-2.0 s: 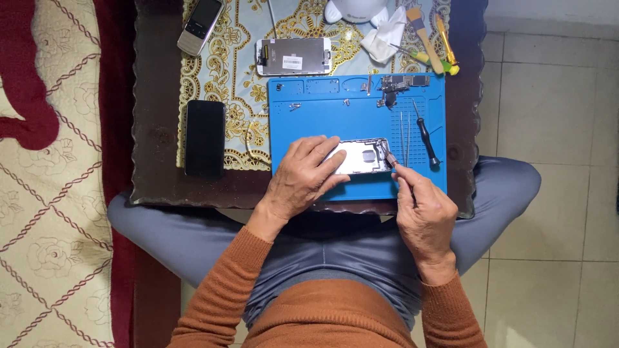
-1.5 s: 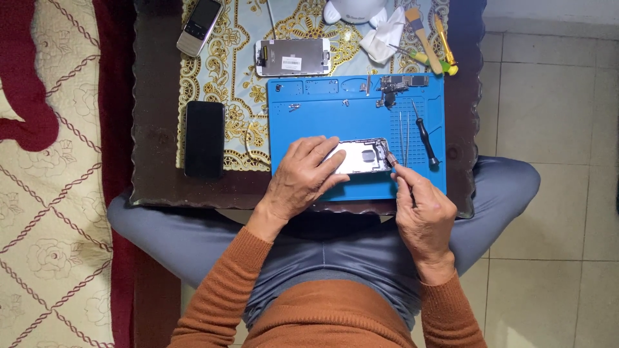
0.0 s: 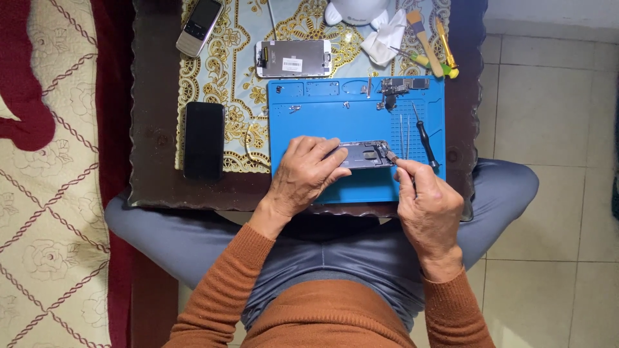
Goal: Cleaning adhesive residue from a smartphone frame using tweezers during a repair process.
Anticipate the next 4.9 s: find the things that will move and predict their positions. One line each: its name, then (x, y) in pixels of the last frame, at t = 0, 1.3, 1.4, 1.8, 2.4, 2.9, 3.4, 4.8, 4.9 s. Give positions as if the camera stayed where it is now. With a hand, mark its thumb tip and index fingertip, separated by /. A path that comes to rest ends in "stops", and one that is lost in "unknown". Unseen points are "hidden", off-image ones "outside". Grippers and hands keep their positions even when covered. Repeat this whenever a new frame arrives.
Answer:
right hand: (401, 169)/(400, 165) (402, 165)/(402, 152) (400, 164)/(405, 152) (407, 165)/(406, 150) (409, 164)/(409, 148) (410, 163)/(413, 144) stops

